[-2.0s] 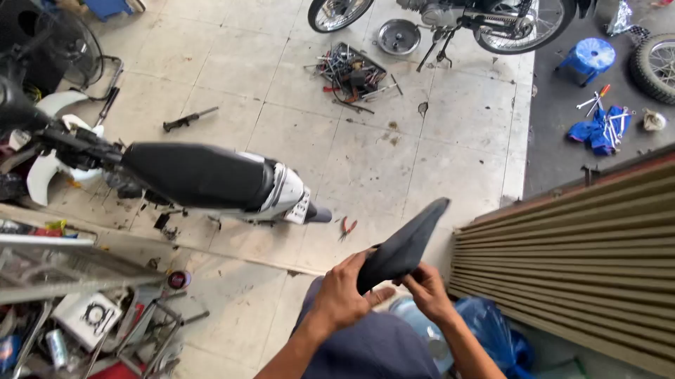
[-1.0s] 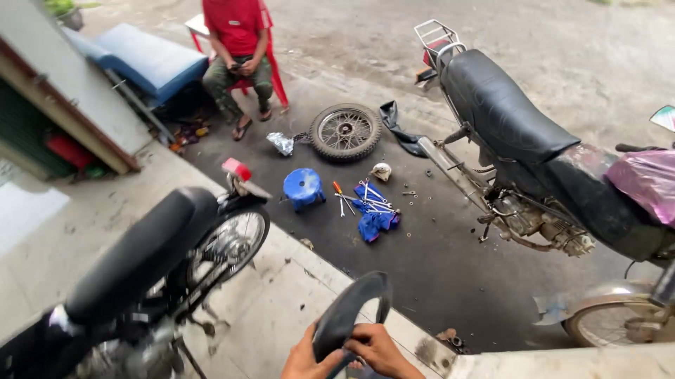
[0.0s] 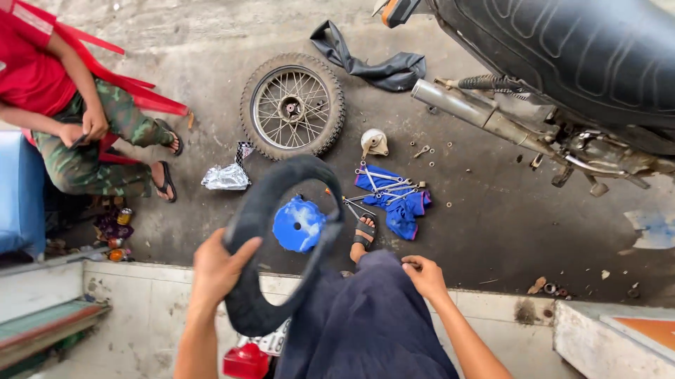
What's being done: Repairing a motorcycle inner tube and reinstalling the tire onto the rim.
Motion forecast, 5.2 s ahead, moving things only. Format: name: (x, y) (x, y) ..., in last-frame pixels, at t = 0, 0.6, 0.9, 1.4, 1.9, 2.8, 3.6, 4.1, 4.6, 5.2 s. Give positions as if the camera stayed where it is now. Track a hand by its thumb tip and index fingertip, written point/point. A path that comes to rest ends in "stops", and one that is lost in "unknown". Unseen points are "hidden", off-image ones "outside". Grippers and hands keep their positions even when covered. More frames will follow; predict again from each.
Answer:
black inner tube with green lettering: (283, 244) (160, 123) (186, 95) (317, 155) (348, 151) stops
silver and checkered foil wrapper: (227, 176) (227, 176) (227, 176) (227, 176) (227, 176) (240, 175) (261, 166) (270, 182) (259, 176) (226, 148)
left hand: (260, 243)/(241, 241) (139, 88)/(107, 73) (143, 59)/(122, 48) (245, 114)/(255, 106) (293, 121)/(297, 106) (217, 172)/(208, 174) (238, 167)/(241, 163) unknown
right hand: (404, 266)/(403, 261) (403, 232)/(404, 232) (351, 211)/(354, 210) (273, 197)/(280, 195) (288, 224)/(297, 214) (248, 200)/(245, 199) (261, 177)/(263, 171) (265, 187)/(270, 180) (266, 189)/(265, 188) (296, 145)/(301, 139)

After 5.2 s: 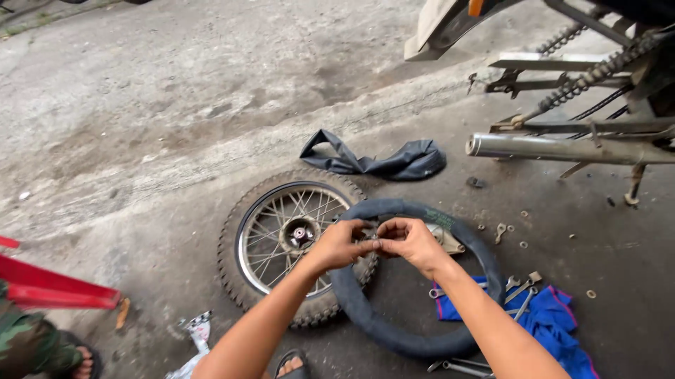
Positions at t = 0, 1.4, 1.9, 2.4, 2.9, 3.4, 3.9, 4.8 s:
small clear plastic bag: (370, 234) (397, 286) (400, 284) (397, 289) (398, 296) (399, 297) (396, 300) hidden
left hand: (373, 244)/(366, 236) (396, 280)/(393, 283) (400, 282)/(398, 285) (395, 287)/(393, 288) (397, 291)/(395, 291) (398, 292)/(396, 291) (394, 292)/(395, 291) (401, 291)/(393, 271)
right hand: (376, 245)/(378, 235) (411, 302)/(411, 294) (411, 306)/(412, 304) (408, 303)/(409, 300) (400, 301)/(401, 299) (402, 302)/(403, 300) (401, 301)/(400, 302) (406, 294)/(409, 290)

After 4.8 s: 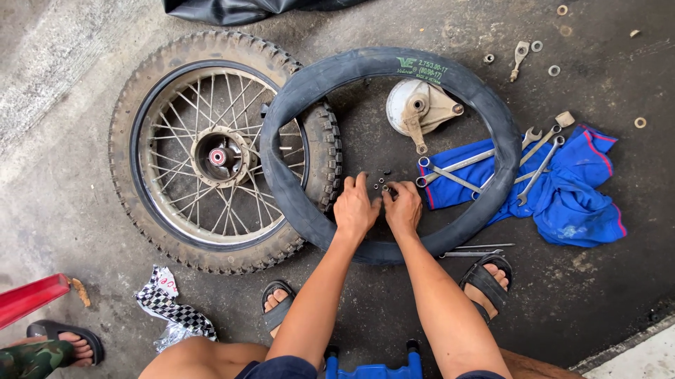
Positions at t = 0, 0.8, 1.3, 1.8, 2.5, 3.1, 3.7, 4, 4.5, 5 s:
black inner tube with green lettering: (390, 156) (399, 180) (402, 207) (410, 208) (406, 188) (407, 186) (407, 200) (409, 196) (410, 191) (414, 197)
small metal valve nut: (383, 186) (383, 186) (383, 186) (383, 186) (383, 186) (383, 186) (383, 186) (381, 183) (350, 201) (353, 218)
left hand: (375, 202)/(361, 176) (309, 183)/(302, 182) (323, 220)/(319, 225) (339, 215)/(334, 217) (317, 209)/(320, 190) (321, 199)/(328, 192) (338, 220)/(328, 213) (338, 215)/(331, 215) (337, 207)/(331, 204) (349, 215)/(341, 209)
right hand: (385, 194)/(387, 187) (338, 175)/(341, 167) (336, 226)/(336, 221) (351, 236)/(345, 224) (389, 197)/(390, 187) (366, 195)/(368, 184) (398, 211)/(397, 202) (383, 190)/(378, 181) (354, 197)/(358, 194) (355, 223)/(361, 222)

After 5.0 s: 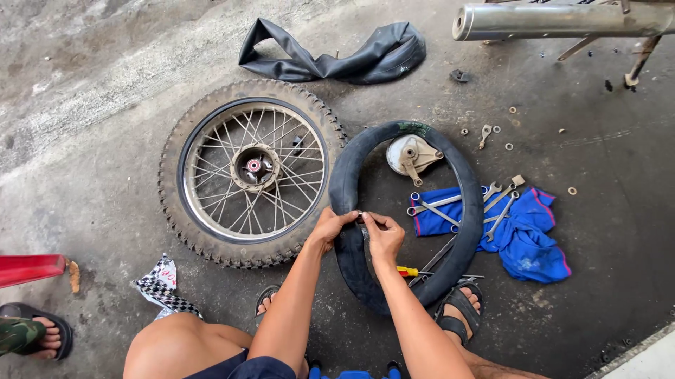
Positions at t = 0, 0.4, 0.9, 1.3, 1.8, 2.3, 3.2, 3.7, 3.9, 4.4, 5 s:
black inner tube with green lettering: (406, 217) (408, 221) (407, 223) (408, 223) (409, 220) (410, 221) (405, 222) (405, 215) (405, 212) (405, 207) (419, 221)
small metal valve nut: (362, 213) (374, 213) (378, 215) (382, 214) (386, 214) (386, 214) hidden hidden hidden (398, 213) (401, 213)
left hand: (358, 213)/(350, 212) (370, 213)/(364, 209) (373, 216)/(367, 213) (380, 215)/(373, 210) stops
right hand: (364, 215)/(368, 215) (372, 220)/(377, 214) (373, 225)/(380, 221) (382, 216)/(383, 218) (383, 221)/(390, 216) (387, 221)/(384, 213) (387, 228)/(389, 227) (413, 211)/(415, 204) (418, 216)/(417, 213) (420, 223)/(425, 204) (416, 221)/(428, 210)

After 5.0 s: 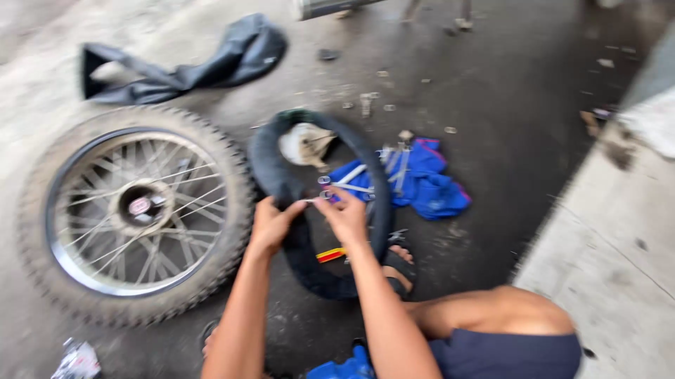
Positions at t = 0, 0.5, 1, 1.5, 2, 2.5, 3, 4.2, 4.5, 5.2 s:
black inner tube with green lettering: (321, 203) (320, 201) (321, 202) (322, 202) (322, 202) (322, 202) (321, 202) (328, 201) (335, 195) (319, 183)
small metal valve nut: (307, 201) (306, 200) (306, 199) (305, 198) (306, 199) (305, 200) (300, 201) (291, 209) (300, 198) (297, 187)
left hand: (304, 206)/(297, 201) (300, 200)/(294, 198) (303, 201)/(297, 197) (302, 203)/(297, 198) (304, 201)/(298, 197) (302, 202)/(297, 198) (295, 204)/(291, 199) (283, 212)/(278, 204) (305, 202)/(293, 192) (308, 189)/(283, 192)
right hand: (318, 204)/(328, 189) (315, 199)/(321, 183) (317, 198)/(317, 191) (315, 199)/(320, 183) (316, 197)/(318, 186) (314, 201)/(315, 187) (302, 206)/(298, 198) (292, 195)/(293, 208) (320, 166)/(316, 181) (379, 191)/(376, 193)

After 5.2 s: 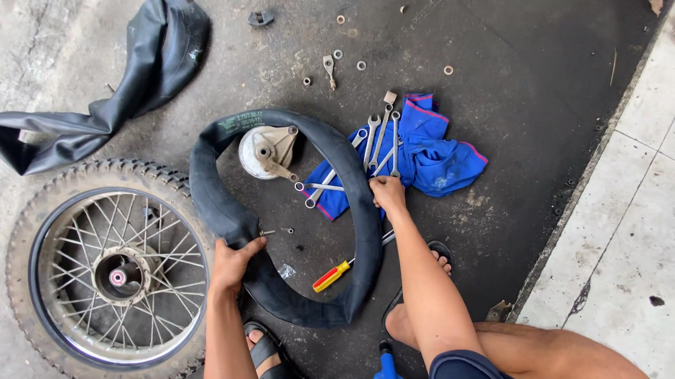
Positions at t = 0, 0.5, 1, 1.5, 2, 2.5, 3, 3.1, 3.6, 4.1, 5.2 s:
black inner tube with green lettering: (287, 217) (289, 216) (281, 223) (278, 240) (272, 265) (272, 270) (259, 279) (259, 281) (261, 271) (276, 255) (268, 263)
small metal valve nut: (262, 233) (262, 228) (248, 234) (238, 251) (228, 264) (237, 260) (232, 271) (223, 273) (229, 266) (253, 253) (241, 262)
slim silver wrench: (389, 236) (389, 236) (389, 236) (389, 241) (392, 249) (285, 254) (226, 233) (236, 245) (221, 232) (232, 238) (254, 237)
left hand: (273, 234)/(248, 241) (279, 226)/(257, 238) (260, 238)/(244, 242) (242, 253)/(233, 245) (223, 274)/(228, 263) (233, 264)/(238, 260) (225, 274)/(231, 272) (215, 274)/(222, 271) (223, 267)/(230, 269) (240, 257)/(247, 251) (229, 264)/(238, 261)
right hand: (372, 184)/(370, 184) (393, 178)/(392, 171) (415, 199)/(412, 194) (395, 247)/(393, 236) (402, 254)/(394, 242) (294, 260)/(303, 257) (226, 260)/(233, 242) (226, 268)/(243, 251) (220, 268)/(221, 243) (225, 275)/(227, 251) (237, 270)/(245, 247)

